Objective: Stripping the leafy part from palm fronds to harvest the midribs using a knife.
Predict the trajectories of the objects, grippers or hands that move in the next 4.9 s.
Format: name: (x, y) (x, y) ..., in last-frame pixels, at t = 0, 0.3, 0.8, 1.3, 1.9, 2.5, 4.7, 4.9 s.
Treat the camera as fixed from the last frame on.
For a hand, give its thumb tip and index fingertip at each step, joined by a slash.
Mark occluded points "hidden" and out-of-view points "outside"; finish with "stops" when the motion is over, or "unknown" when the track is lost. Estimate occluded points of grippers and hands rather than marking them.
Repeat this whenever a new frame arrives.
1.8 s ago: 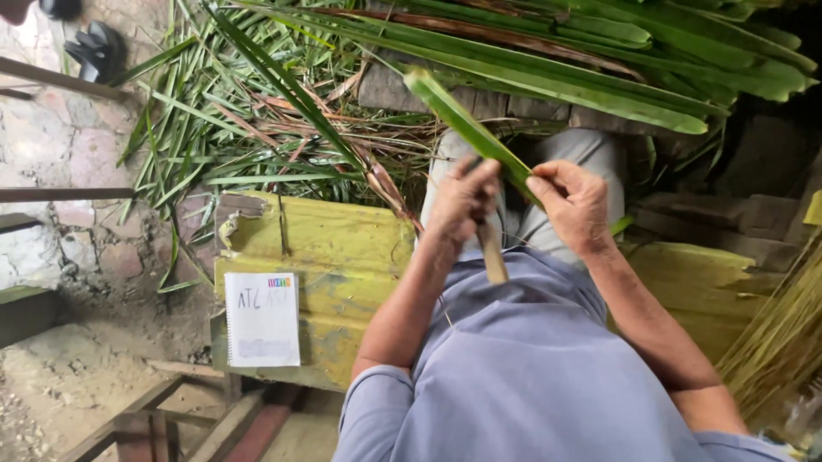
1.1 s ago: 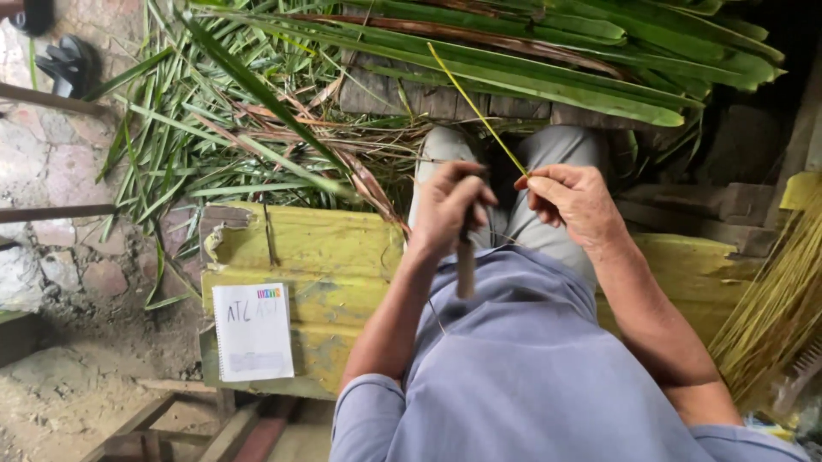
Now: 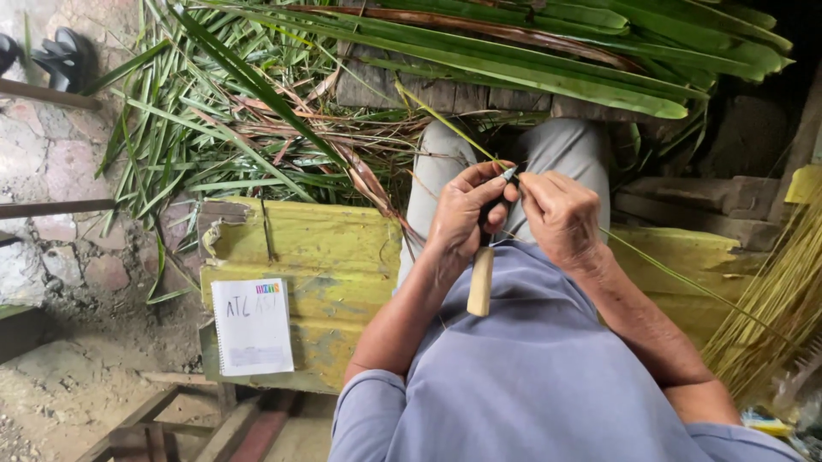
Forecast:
knife with wooden handle: (485, 244) (474, 234) (439, 220) (453, 240) (487, 255) (467, 239) (437, 228) (480, 234)
green palm leaflet's midrib: (546, 199) (523, 190) (559, 211) (532, 172) (509, 165) (517, 187) (527, 184) (646, 140)
left hand: (500, 180)/(501, 166) (482, 172)/(483, 156) (430, 146)/(423, 131) (458, 172)/(455, 147) (512, 192)/(515, 175) (474, 169)/(477, 150) (432, 151)/(434, 131) (493, 169)/(498, 141)
right hand: (526, 182)/(518, 182) (532, 193)/(525, 195) (555, 209)/(550, 209) (554, 193)/(545, 190) (535, 192)/(536, 189) (541, 214)/(541, 206) outside/(809, 101) (697, 121)/(658, 122)

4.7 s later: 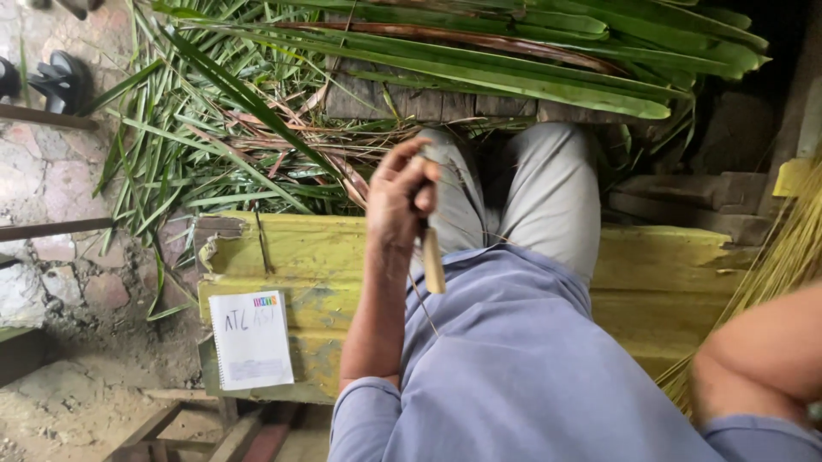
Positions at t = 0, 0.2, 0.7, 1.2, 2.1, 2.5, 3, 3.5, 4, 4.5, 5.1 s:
knife with wooden handle: (428, 234) (470, 238) (453, 220) (477, 250) (443, 226) (474, 252) (433, 225) (351, 205) (473, 251) (450, 230) (471, 245)
green palm leaflet's midrib: (514, 187) (625, 141) (526, 171) (417, 127) (405, 106) (416, 107) (401, 114) (446, 172) (410, 107) (399, 113) (409, 108)
left hand: (420, 159)/(421, 139) (480, 174)/(483, 147) (454, 159)/(457, 147) (491, 186)/(498, 165) (445, 158)/(445, 134) (493, 191)/(497, 169) (433, 157)/(433, 135) (314, 131)/(309, 114) (487, 192)/(489, 173) (456, 170)/(457, 150) (480, 184)/(481, 165)
right hand: outside/(776, 99) (673, 121)/(636, 124) (538, 226)/(529, 200) (541, 193)/(532, 189) (546, 206)/(537, 200) (530, 198)/(524, 195) (539, 216)/(532, 213) (595, 233)/(584, 223) (526, 194)/(519, 195) (527, 199)/(518, 195) (521, 196)/(512, 191)

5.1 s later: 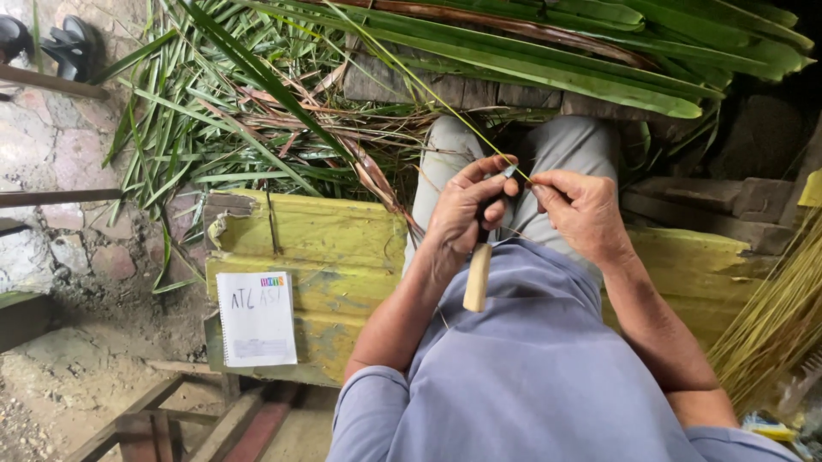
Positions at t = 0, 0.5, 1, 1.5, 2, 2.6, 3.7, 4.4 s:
knife with wooden handle: (484, 239) (436, 210) (462, 232) (456, 220) (452, 213) (403, 188) (347, 169) (487, 237)
green palm leaflet's midrib: (430, 94) (417, 111) (447, 101) (422, 108) (430, 107) (468, 162) (526, 192) (434, 116)
left hand: (498, 176)/(500, 157) (429, 138)/(429, 124) (471, 163)/(476, 143) (461, 155)/(459, 138) (455, 149)/(457, 133) (384, 120)/(382, 105) (312, 113)/(309, 106) (497, 178)/(496, 163)
right hand: (539, 191)/(531, 185) (566, 222)/(555, 211) (574, 213)/(563, 206) (558, 215)/(548, 207) (573, 233)/(563, 222) (609, 259)/(596, 246) (702, 282)/(684, 267) (551, 199)/(542, 192)

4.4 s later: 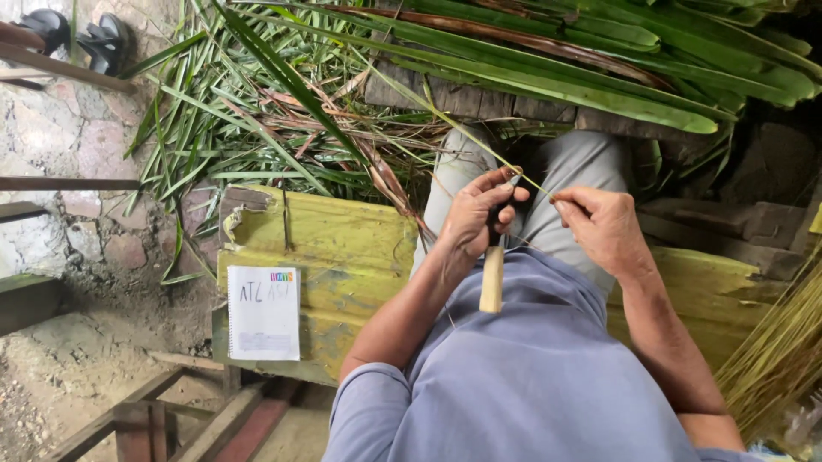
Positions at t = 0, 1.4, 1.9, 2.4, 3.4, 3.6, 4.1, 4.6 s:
knife with wooden handle: (496, 243) (495, 237) (466, 218) (402, 186) (487, 239) (477, 228) (429, 205) (502, 259)
green palm leaflet's midrib: (450, 121) (514, 174) (528, 194) (563, 246) (529, 181) (536, 188) (556, 205) (544, 173)
left hand: (509, 185)/(508, 170) (501, 179)/(500, 163) (464, 155)/(465, 142) (377, 126)/(377, 114) (503, 175)/(504, 160) (488, 164)/(488, 147) (420, 128)/(417, 112) (528, 193)/(533, 172)
right hand: (562, 208)/(553, 200) (565, 226)/(560, 217) (590, 249)/(586, 235) (638, 274)/(629, 254) (572, 222)/(564, 220) (576, 226)/(569, 224) (615, 246)/(612, 231) (593, 222)/(583, 214)

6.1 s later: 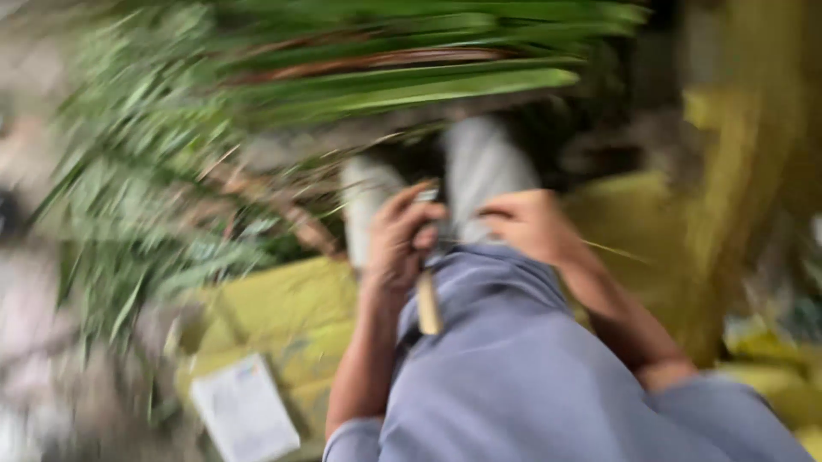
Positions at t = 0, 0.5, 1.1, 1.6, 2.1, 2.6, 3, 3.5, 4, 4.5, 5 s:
knife with wooden handle: (425, 275) (232, 287) (255, 248) (366, 198) (458, 225) (417, 218) (435, 227) (478, 214) (481, 207) stops
green palm leaflet's midrib: (578, 241) outside hidden hidden hidden hidden hidden hidden hidden hidden hidden
left hand: (414, 207)/(415, 184) (142, 230)/(129, 213) (199, 187)/(197, 174) (361, 137)/(358, 121) (462, 167)/(469, 158) (396, 150)/(402, 135) (418, 157)/(425, 144) (486, 164)/(494, 152) (490, 158)/(497, 148) stops
right hand: (493, 224)/(484, 217) outside outside (608, 152)/(604, 126) (538, 109)/(534, 95) (497, 231)/(492, 235) (490, 179)/(487, 152) outside (544, 1)/outside (636, 28)/(631, 20) (556, 10)/outside

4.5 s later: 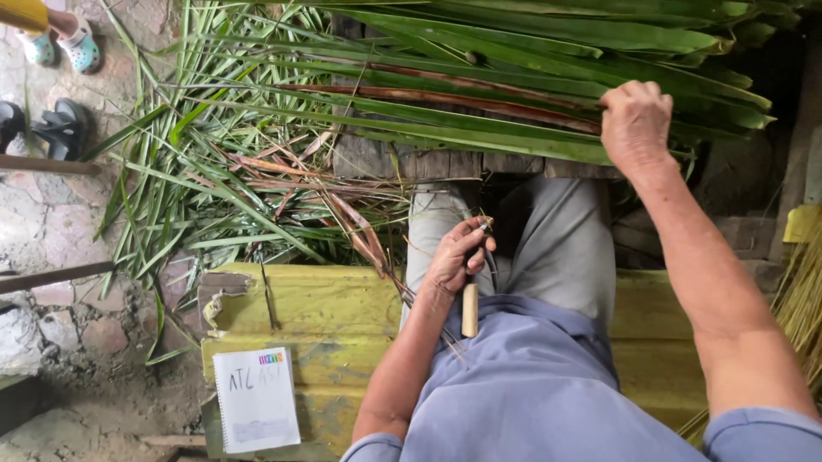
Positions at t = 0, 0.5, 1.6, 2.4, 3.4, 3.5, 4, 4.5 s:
knife with wooden handle: (470, 280) (467, 278) (478, 295) (471, 302) (475, 301) (473, 301) (468, 293) (444, 286)
brown dried palm leaflet: (450, 78) (435, 73) (383, 186) (369, 230) (373, 231) (374, 229) (381, 235) (407, 261)
left hand: (478, 233)/(485, 221) (475, 231)/(481, 220) (477, 241)/(471, 218) (476, 248)/(475, 232) (476, 245)/(471, 229) (476, 243)/(472, 228) (474, 248)/(466, 226) (447, 244)/(439, 224)
right hand: (609, 109)/(604, 102) (532, 93)/(536, 83) (522, 223)/(518, 219) (508, 250)/(507, 245) (503, 247)/(502, 245) (503, 246)/(501, 245) (507, 249)/(505, 246) (537, 268)/(531, 266)

